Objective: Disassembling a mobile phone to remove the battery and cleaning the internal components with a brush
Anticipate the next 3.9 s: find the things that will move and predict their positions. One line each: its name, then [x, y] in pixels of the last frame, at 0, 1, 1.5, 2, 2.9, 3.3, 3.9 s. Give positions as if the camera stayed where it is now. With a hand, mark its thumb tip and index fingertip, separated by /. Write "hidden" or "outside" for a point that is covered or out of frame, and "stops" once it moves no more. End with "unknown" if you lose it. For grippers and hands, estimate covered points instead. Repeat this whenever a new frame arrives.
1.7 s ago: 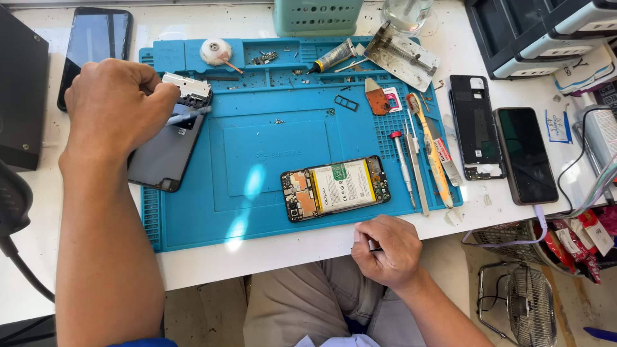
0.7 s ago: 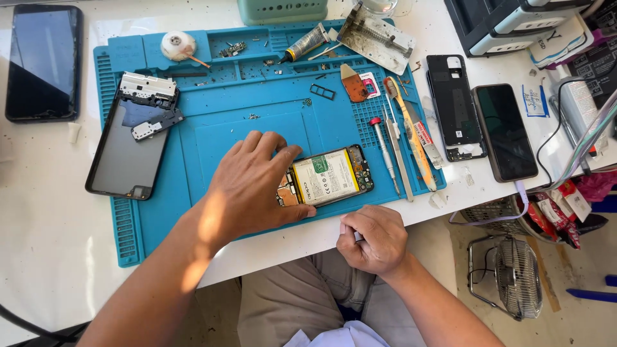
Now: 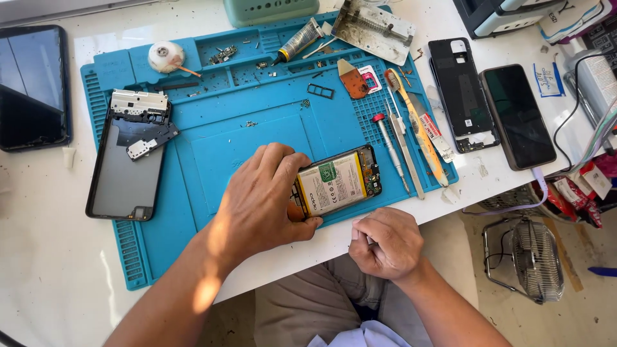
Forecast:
right hand: [357, 226]/[353, 226] [357, 224]/[354, 224] [349, 209]/[341, 204] [353, 208]/[341, 209] stops

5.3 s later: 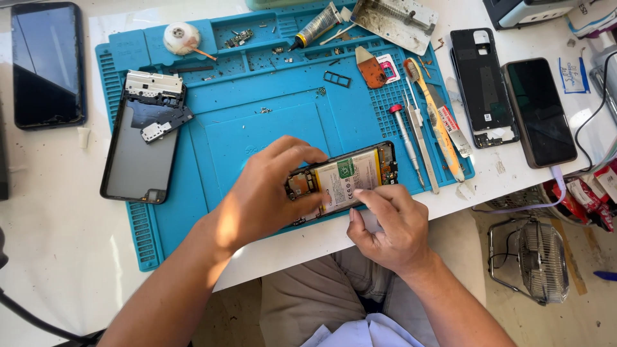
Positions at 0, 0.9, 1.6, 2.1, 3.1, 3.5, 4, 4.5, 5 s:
opened smartphone with exposed battery: [340, 183] [340, 179] [349, 188] [355, 196] [322, 176] [324, 175] [324, 176] [330, 176] [323, 180]
left hand: [328, 200]/[323, 159] [293, 151]/[300, 157] [301, 163]/[308, 170] [308, 177]/[306, 189] [280, 159]/[281, 140] [285, 160]/[283, 141] [300, 176]/[280, 143] [309, 182]/[290, 170] [306, 183]/[298, 159]
right hand: [355, 208]/[360, 192] [377, 188]/[386, 168] [382, 205]/[394, 181] [390, 208]/[400, 184] [347, 209]/[362, 193] [347, 209]/[362, 192] [350, 208]/[366, 190] [354, 206]/[370, 187] [350, 209]/[364, 190]

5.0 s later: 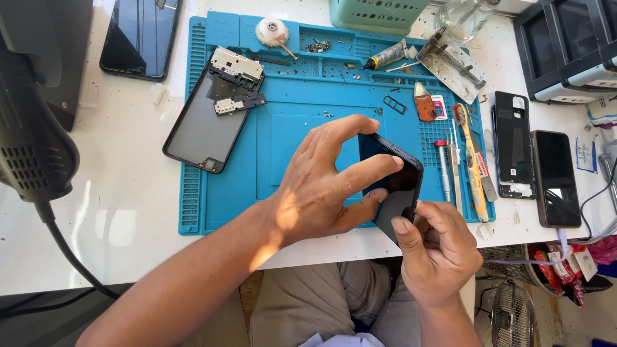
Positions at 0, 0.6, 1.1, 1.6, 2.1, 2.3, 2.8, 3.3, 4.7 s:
opened smartphone with exposed battery: [390, 188] [383, 185] [377, 188] [379, 184] [381, 177] [391, 169] [408, 174] [405, 175] [401, 180]
left hand: [382, 187]/[394, 162] [397, 217]/[387, 159] [403, 215]/[379, 163] [402, 210]/[379, 160] [373, 165]/[368, 127] [349, 144]/[348, 97] [374, 168]/[389, 148] [369, 168]/[387, 156] [368, 167]/[376, 179]
right hand: [401, 222]/[417, 207] [395, 223]/[410, 207] [392, 228]/[403, 213] [391, 225]/[402, 210] [392, 216]/[411, 194] [409, 204]/[424, 183] [428, 204]/[426, 183] [441, 216]/[435, 194] [420, 227]/[433, 197]

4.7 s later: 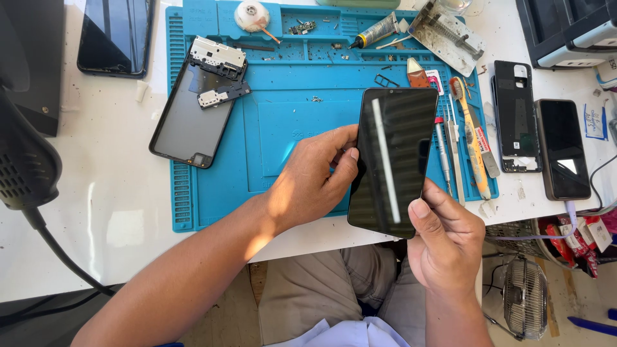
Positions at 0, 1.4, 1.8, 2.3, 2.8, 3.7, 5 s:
opened smartphone with exposed battery: [392, 161] [358, 151] [359, 175] [363, 183] [362, 180] [357, 175] [355, 175]
left hand: [355, 150]/[364, 162] [349, 187]/[384, 150] [353, 184]/[391, 179] [360, 178]/[394, 175] [361, 173]/[385, 183] [384, 153]/[386, 170] [359, 162]/[351, 189]
right hand: [416, 209]/[429, 176] [350, 217]/[360, 188] [395, 212]/[401, 194] [400, 207]/[409, 192] [373, 194]/[386, 175] [373, 183]/[370, 184] [372, 183]/[372, 191]

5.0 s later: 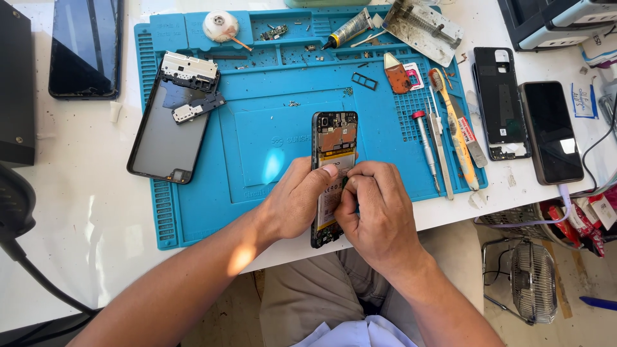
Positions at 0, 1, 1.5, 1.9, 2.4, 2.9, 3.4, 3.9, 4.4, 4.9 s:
opened smartphone with exposed battery: [334, 178] [330, 177] [331, 174] [331, 174] [330, 174] [333, 174] [337, 176] [332, 177] [357, 171] [346, 222]
left hand: [337, 165]/[331, 193] [338, 162]/[335, 188] [339, 157]/[344, 188] [339, 158]/[348, 178] [348, 149]/[366, 161] [365, 167]/[369, 167] [369, 161]/[369, 156] [361, 163]/[358, 159] [329, 159]/[372, 164] [330, 194]/[367, 219]
right hand: [351, 186]/[352, 193] [346, 186]/[347, 187] [350, 183]/[351, 187] [358, 183]/[361, 186] [368, 181]/[371, 185] [348, 189]/[361, 180] [385, 171]/[384, 183] [375, 180]/[374, 183] [397, 157]/[399, 150] [352, 191]/[345, 186]

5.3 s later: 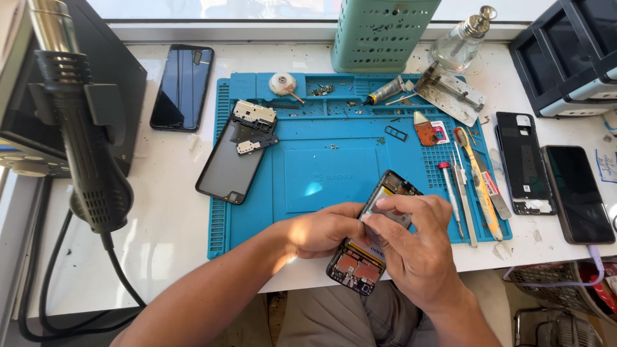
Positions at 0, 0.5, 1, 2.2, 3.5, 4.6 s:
opened smartphone with exposed battery: [374, 233] [377, 227] [375, 225] [367, 225] [369, 234] [364, 225]
left hand: [368, 239]/[378, 230] [362, 236]/[382, 228] [368, 241]/[391, 227] [365, 235]/[382, 234] [361, 254]/[387, 253] [360, 229]/[385, 234]
right hand: [386, 220]/[366, 217] [385, 227]/[375, 220] [380, 236]/[376, 220] [393, 225]/[384, 217] [467, 199]/[456, 197] [523, 307]/[526, 300]

